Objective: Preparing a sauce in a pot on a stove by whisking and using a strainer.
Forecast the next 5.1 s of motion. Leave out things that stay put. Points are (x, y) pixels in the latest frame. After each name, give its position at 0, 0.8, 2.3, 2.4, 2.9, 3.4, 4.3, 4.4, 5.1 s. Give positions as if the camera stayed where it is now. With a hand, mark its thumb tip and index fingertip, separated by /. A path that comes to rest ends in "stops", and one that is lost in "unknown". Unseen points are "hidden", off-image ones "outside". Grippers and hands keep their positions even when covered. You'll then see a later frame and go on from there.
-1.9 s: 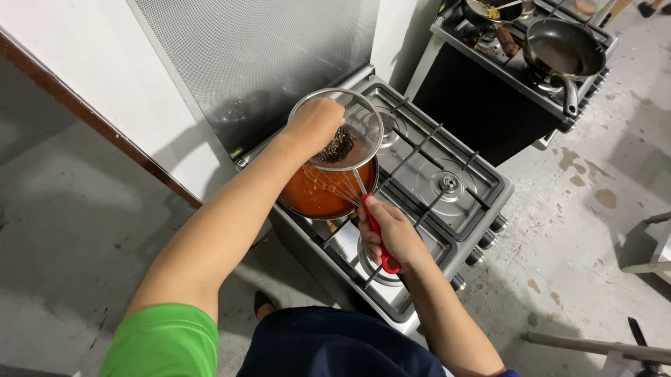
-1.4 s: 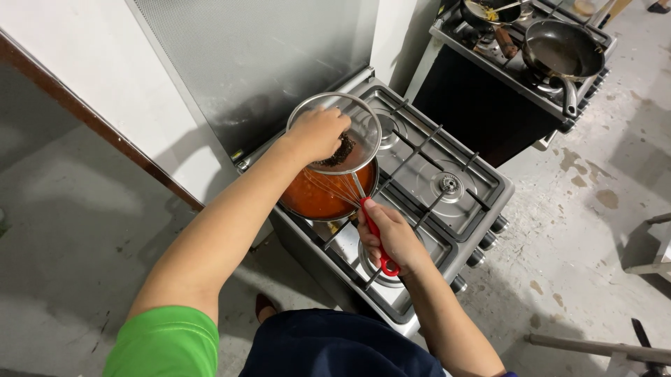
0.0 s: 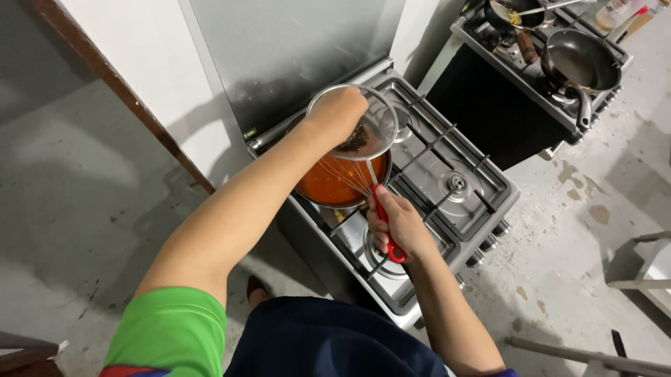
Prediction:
mesh strainer with red handle: (356, 134) (359, 139) (371, 141) (375, 138) (344, 159) (295, 135) (288, 133) (284, 134) (284, 137)
wire whisk with blue handle: (365, 192) (365, 192) (365, 192) (365, 192) (365, 192) (371, 197) (349, 200) (367, 202) (379, 200)
left hand: (348, 116)/(352, 114) (353, 117)/(353, 117) (366, 133)/(365, 124) (369, 162)/(360, 162) (340, 211)/(346, 205) (285, 199)/(295, 195) (255, 196)/(270, 193) stops
right hand: (381, 189)/(373, 210) (384, 190)/(376, 210) (385, 191)/(374, 210) (384, 197)/(370, 212) (350, 213)/(334, 217) (377, 210)/(386, 192) (354, 204)/(360, 205) (363, 207)/(366, 205) (376, 210)/(378, 200)

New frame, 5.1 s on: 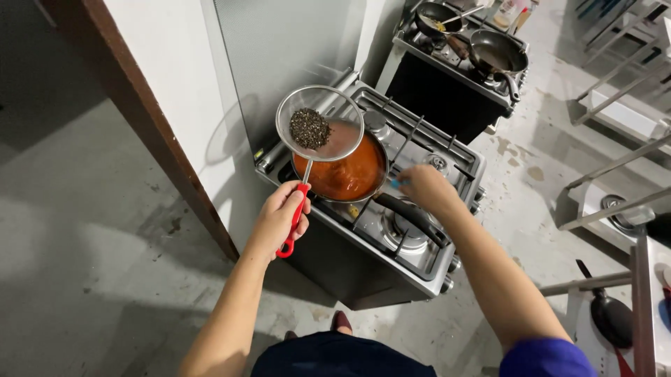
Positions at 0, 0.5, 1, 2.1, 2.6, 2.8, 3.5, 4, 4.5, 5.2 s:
mesh strainer with red handle: (318, 136) (322, 133) (326, 130) (328, 130) (329, 124) (337, 128) (340, 123) (339, 121) stops
wire whisk with blue handle: (391, 182) (371, 177) (387, 188) (372, 178) (357, 189) (366, 194) (361, 174) (360, 174) (396, 166) (370, 154)
left hand: (301, 190)/(310, 189) (304, 191)/(314, 189) (303, 189)/(313, 186) (305, 183)/(315, 182) (307, 180)/(317, 178) (311, 183)/(321, 181) (319, 180)/(327, 179) (316, 179)/(325, 177) stops
right hand: (393, 189)/(390, 182) (382, 187)/(379, 177) (390, 195)/(387, 183) (376, 190)/(372, 181) (371, 201)/(367, 197) (371, 204)/(366, 193) (365, 201)/(362, 196) (363, 200)/(364, 198) (396, 176)/(394, 165) (375, 163)/(368, 153)

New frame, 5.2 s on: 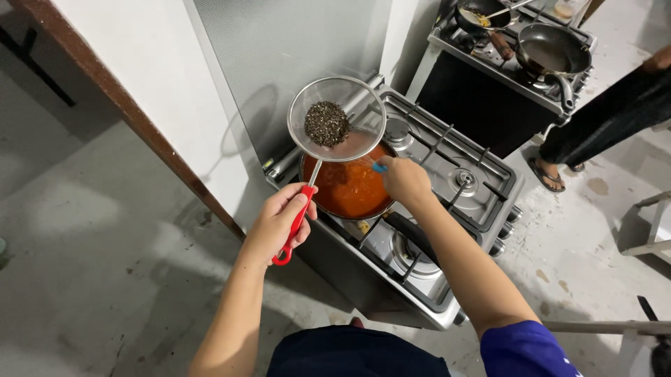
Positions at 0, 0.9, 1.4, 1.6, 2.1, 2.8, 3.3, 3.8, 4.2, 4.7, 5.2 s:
wire whisk with blue handle: (376, 167) (358, 169) (374, 131) (382, 132) (399, 154) (389, 149) (396, 171) (381, 188) (363, 189) (362, 168) (350, 175)
left hand: (304, 194)/(317, 192) (296, 196)/(309, 192) (295, 196)/(309, 191) (298, 195)/(312, 192) (301, 193)/(315, 191) (298, 197)/(313, 194) (297, 197)/(312, 195) (290, 194)/(305, 192) (289, 191)/(303, 189) (293, 194)/(307, 192) (287, 194)/(302, 192)
right hand: (385, 175)/(379, 164) (374, 170)/(360, 173) (390, 136)/(384, 136) (401, 140)/(385, 139) (418, 161)/(419, 162) (410, 158)/(411, 160) (410, 161)/(411, 164) (395, 194)/(412, 197) (371, 197)/(386, 205) (372, 179)/(374, 171) (368, 176)/(360, 172)

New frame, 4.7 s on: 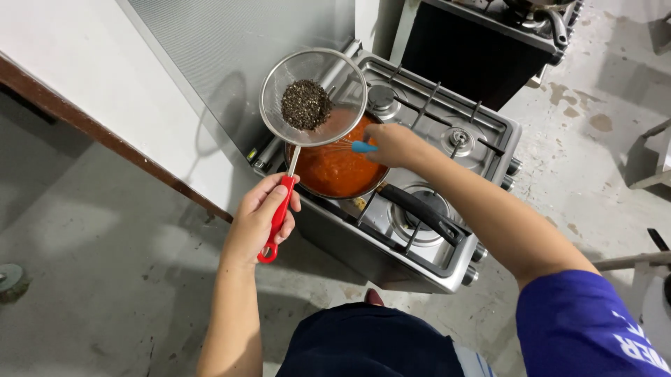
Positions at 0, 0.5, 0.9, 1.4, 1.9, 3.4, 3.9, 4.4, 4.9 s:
wire whisk with blue handle: (355, 147) (343, 156) (351, 128) (367, 120) (381, 126) (349, 159) (358, 170) (388, 152) (365, 190)
right hand: (367, 156)/(369, 148) (361, 154)/(353, 152) (368, 129)/(364, 129) (386, 126)/(379, 123) (396, 135)/(400, 135) (357, 165)/(367, 165) (369, 174)/(373, 165) (398, 163)/(403, 161) (376, 198)/(377, 196)

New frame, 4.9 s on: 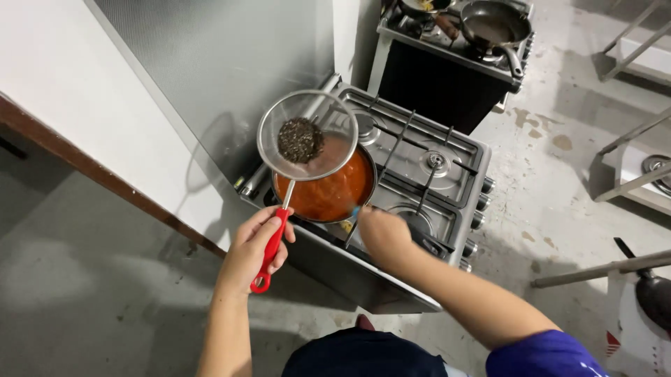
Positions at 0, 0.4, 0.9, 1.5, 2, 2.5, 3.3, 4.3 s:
mesh strainer with red handle: (304, 149) (299, 148) (301, 153) (295, 155) stops
wire whisk with blue handle: (354, 212) (342, 207) (362, 196) (372, 196) (373, 200) (378, 187) stops
left hand: (275, 216)/(291, 211) (277, 216)/(292, 225) (270, 219)/(287, 228) (268, 222)/(286, 228) stops
right hand: (365, 218)/(366, 216) (358, 219)/(359, 214) (367, 203)/(374, 202) (390, 217)/(396, 204) (391, 222)/(400, 210) (399, 206)/(406, 197) (407, 205)/(414, 196) (395, 202)/(396, 197)

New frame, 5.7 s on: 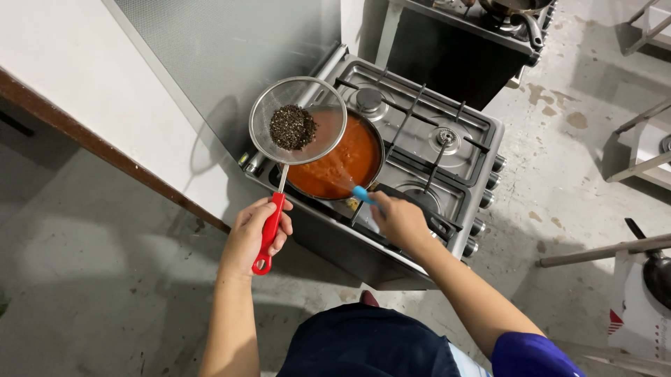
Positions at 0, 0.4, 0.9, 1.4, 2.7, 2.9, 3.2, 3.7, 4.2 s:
mesh strainer with red handle: (295, 134) (295, 134) (298, 139) (296, 135) (323, 153) (324, 154) (327, 153) (314, 140) (303, 137)
wire whisk with blue handle: (356, 191) (357, 194) (357, 185) (373, 180) stops
left hand: (271, 203)/(287, 209) (270, 205)/(286, 210) (272, 206)/(288, 213) (275, 204)/(290, 211) (310, 220)/(313, 230) (310, 222)/(311, 233) (312, 222)/(316, 231) (303, 212)/(311, 217) (291, 211)/(300, 214)
right hand: (371, 208)/(371, 198) (368, 209)/(374, 204) (371, 208)/(374, 200) (391, 198)/(390, 187) (367, 146)/(366, 139) (360, 148)/(352, 138) (329, 159)/(328, 133) (326, 122)/(334, 120) (311, 131)/(318, 130)

